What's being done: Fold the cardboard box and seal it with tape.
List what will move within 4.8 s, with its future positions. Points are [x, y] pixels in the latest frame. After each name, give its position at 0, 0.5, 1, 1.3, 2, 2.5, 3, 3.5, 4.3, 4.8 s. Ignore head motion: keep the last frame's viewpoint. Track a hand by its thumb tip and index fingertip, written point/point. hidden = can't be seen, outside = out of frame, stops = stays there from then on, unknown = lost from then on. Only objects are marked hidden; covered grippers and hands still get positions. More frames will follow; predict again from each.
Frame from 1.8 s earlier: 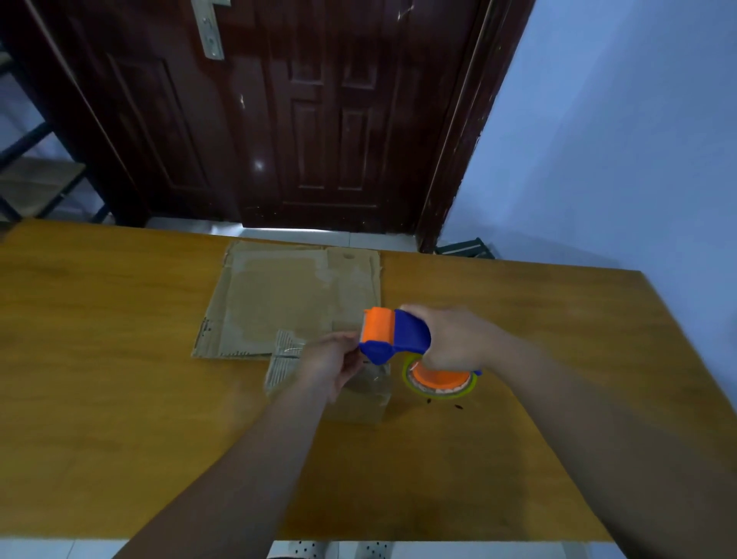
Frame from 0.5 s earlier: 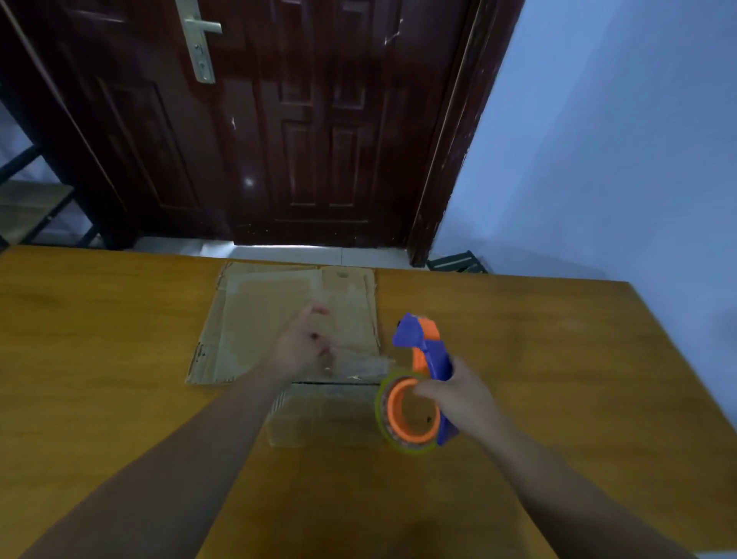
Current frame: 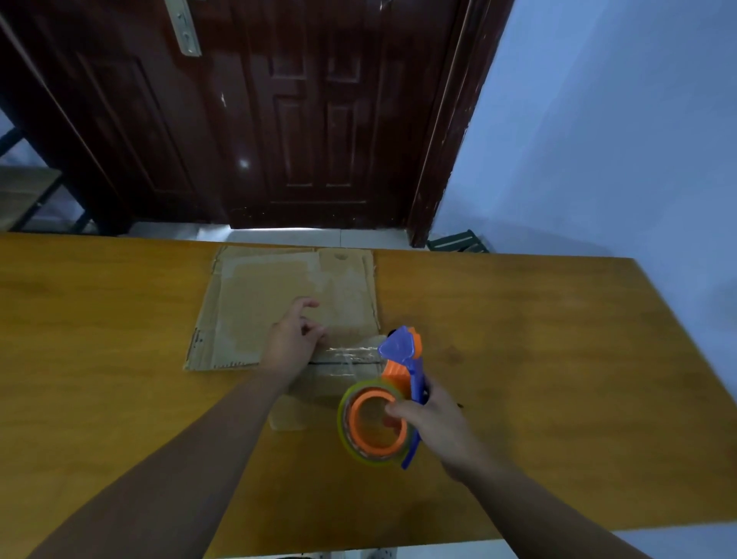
small folded cardboard box: [326, 384] [326, 395] [322, 405] [347, 434] [373, 422] stops
blue and orange tape dispenser: [389, 398] [389, 405] [384, 363] [368, 355] [411, 353] [410, 324] [393, 318] stops
left hand: [321, 325]/[320, 303] [298, 349]/[298, 332] [281, 371]/[280, 353] [314, 408]/[305, 388] [318, 389]/[295, 384] [328, 346]/[304, 333] [311, 334]/[290, 322] [312, 343]/[287, 326] [322, 351]/[282, 323] [318, 351]/[282, 324]
right hand: [382, 409]/[388, 391] [381, 414]/[395, 369] [375, 375]/[387, 334] [363, 371]/[375, 346] [416, 376]/[411, 324] [418, 343]/[415, 305] [398, 339]/[401, 296] [400, 343]/[398, 307] [397, 340]/[400, 300] [394, 341]/[400, 299]

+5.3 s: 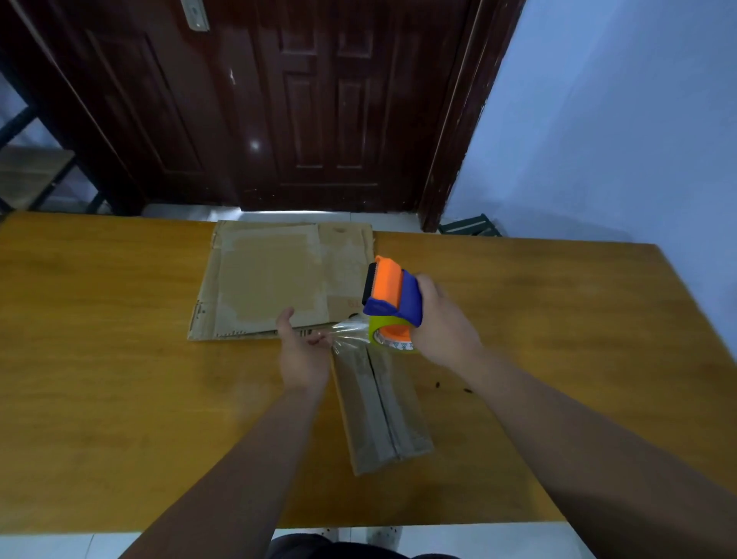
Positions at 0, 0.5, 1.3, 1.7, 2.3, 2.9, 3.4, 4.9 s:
small folded cardboard box: [381, 405] [381, 405] [385, 396] [385, 401] [385, 397] [383, 391] [383, 392] [341, 396]
blue and orange tape dispenser: [391, 303] [390, 304] [386, 305] [382, 304] [409, 311] [418, 304] [422, 316] [420, 322]
left hand: [325, 336]/[290, 308] [328, 342]/[300, 327] [394, 381]/[343, 337] [394, 382]/[344, 336] [396, 384]/[349, 336] [396, 387]/[357, 335] [396, 387]/[357, 334] [371, 384]/[360, 324]
right hand: [403, 322]/[404, 282] [408, 323]/[403, 284] [404, 322]/[399, 284] [404, 315]/[396, 275] [432, 317]/[422, 284] [438, 312]/[430, 278] [442, 326]/[432, 298] [428, 340]/[429, 308]

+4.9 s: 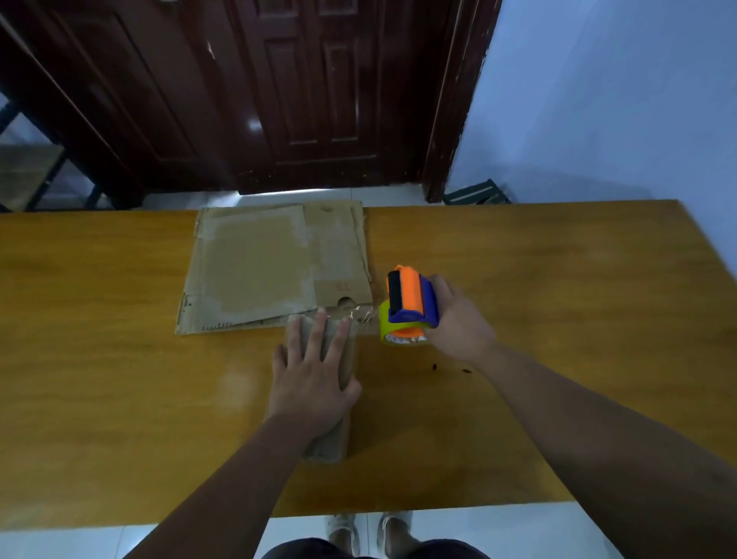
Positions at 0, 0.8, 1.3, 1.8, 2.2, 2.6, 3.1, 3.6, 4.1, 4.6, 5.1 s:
small folded cardboard box: [322, 390] [310, 388] [310, 396] [308, 398] [304, 398] [305, 397] [293, 393] [291, 383] [298, 383] [293, 390] [288, 391]
blue and orange tape dispenser: [410, 304] [407, 322] [440, 313] [411, 328] [400, 322] [394, 327] [425, 334] [422, 332] [419, 330] [430, 338] [436, 306]
left hand: [358, 374]/[343, 311] [360, 372]/[344, 312] [358, 371]/[344, 311] [360, 372]/[347, 312] [362, 372]/[366, 318] [378, 364]/[364, 318] [374, 355]/[364, 316] [373, 354]/[363, 317] [365, 359]/[365, 314] [359, 362]/[366, 348] [359, 358]/[370, 324]
right hand: [419, 322]/[419, 289] [438, 327]/[428, 297] [456, 331]/[453, 300] [439, 337]/[429, 301] [429, 319]/[416, 293] [414, 343]/[410, 308] [371, 331]/[406, 327] [365, 320]/[399, 328] [367, 316]/[388, 326] [385, 321]/[408, 333] [412, 249]/[418, 286]

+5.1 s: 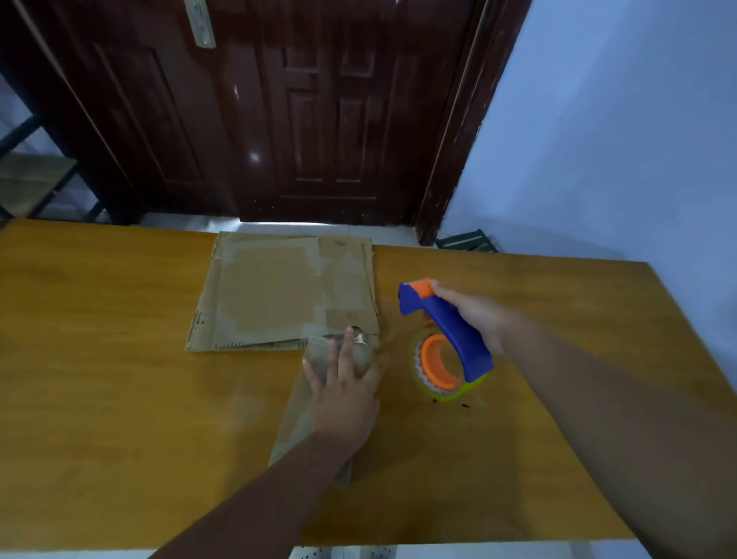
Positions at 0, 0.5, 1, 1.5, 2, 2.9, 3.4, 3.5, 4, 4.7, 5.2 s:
small folded cardboard box: [322, 403] [348, 432] stops
blue and orange tape dispenser: [447, 338] [444, 325] [439, 330] [418, 314] [428, 307] [444, 290] [423, 283] [434, 284] [426, 288] [426, 278] [418, 293]
left hand: [370, 384]/[381, 352] [414, 306]/[418, 315] [388, 305]/[394, 303] [355, 278]/[366, 278] [370, 281]/[373, 283] [361, 251]/[363, 250] [357, 222]/[365, 222] [372, 195]/[384, 197] [338, 195]/[345, 195] [412, 239]/[413, 238] [400, 296]/[403, 266]
right hand: [428, 285]/[430, 319] [438, 271]/[424, 305] [426, 279]/[411, 314] [421, 318]/[409, 278] [411, 338]/[437, 262] [426, 330]/[452, 267] [422, 319]/[438, 260] [435, 321]/[454, 266] [424, 323]/[443, 268] [419, 316]/[441, 280] [405, 285]/[423, 270]

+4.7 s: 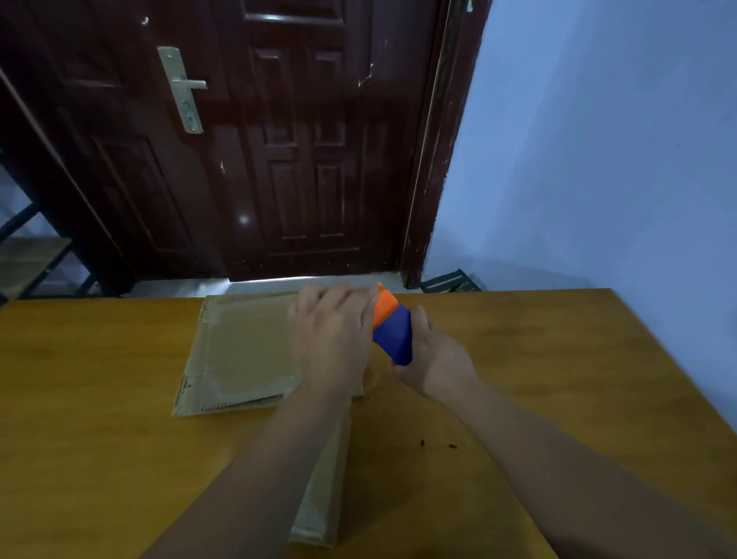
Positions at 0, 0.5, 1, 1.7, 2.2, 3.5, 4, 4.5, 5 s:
small folded cardboard box: [324, 478] [324, 478] [324, 478] [318, 450] [323, 455] [326, 460] [318, 464] stops
blue and orange tape dispenser: [390, 324] [384, 338] [384, 331] [411, 404] [407, 414] [411, 423] stops
left hand: [369, 292]/[371, 291] [369, 343]/[370, 315] [362, 331]/[372, 308] [325, 398]/[323, 366] [348, 433]/[329, 392] [312, 425]/[287, 396] [302, 407]/[283, 396] [299, 401]/[299, 400] [303, 402]/[295, 394]
right hand: [390, 359]/[407, 324] [373, 332]/[391, 316] [385, 310]/[378, 318] [401, 405]/[424, 382] [386, 420]/[407, 395] [344, 416]/[352, 385] [346, 417]/[356, 386] [346, 414]/[343, 393] [345, 412]/[339, 393]

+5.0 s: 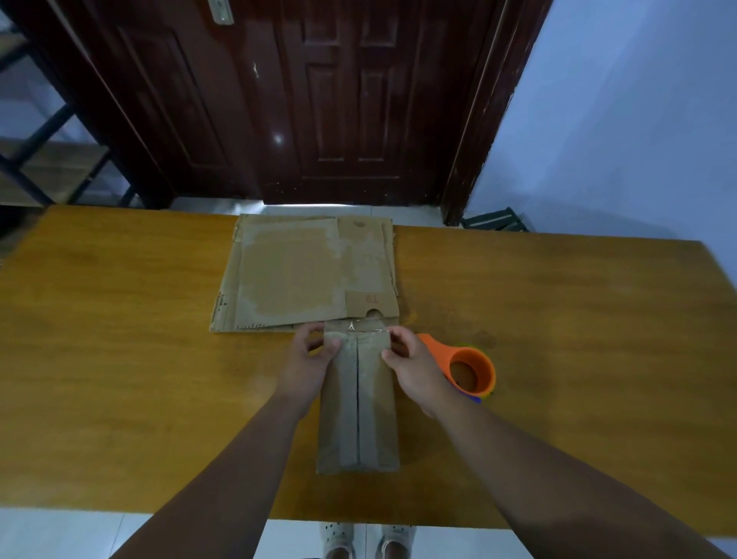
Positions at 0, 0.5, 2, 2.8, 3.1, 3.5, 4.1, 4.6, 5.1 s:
small folded cardboard box: [358, 399] [359, 401] [361, 409] [361, 413] [361, 412] [360, 413] [369, 412] [369, 376] [371, 356]
blue and orange tape dispenser: [458, 368] [458, 368] [458, 368] [458, 368] [458, 368] [458, 368] [447, 366] [458, 368] [485, 349]
left hand: [339, 334]/[331, 325] [337, 337]/[340, 330] [344, 344]/[349, 336] [332, 340]/[337, 342] [330, 339]/[322, 348] [333, 348]/[341, 336] [391, 468]/[384, 394] [376, 434]/[382, 374] [372, 395]/[381, 349]
right hand: [382, 348]/[376, 328] [385, 352]/[374, 331] [373, 339]/[364, 330] [377, 345]/[371, 339] [379, 345]/[375, 343] [396, 342]/[405, 329] [438, 381]/[459, 339] [460, 386]/[471, 338] [490, 373]/[480, 318]

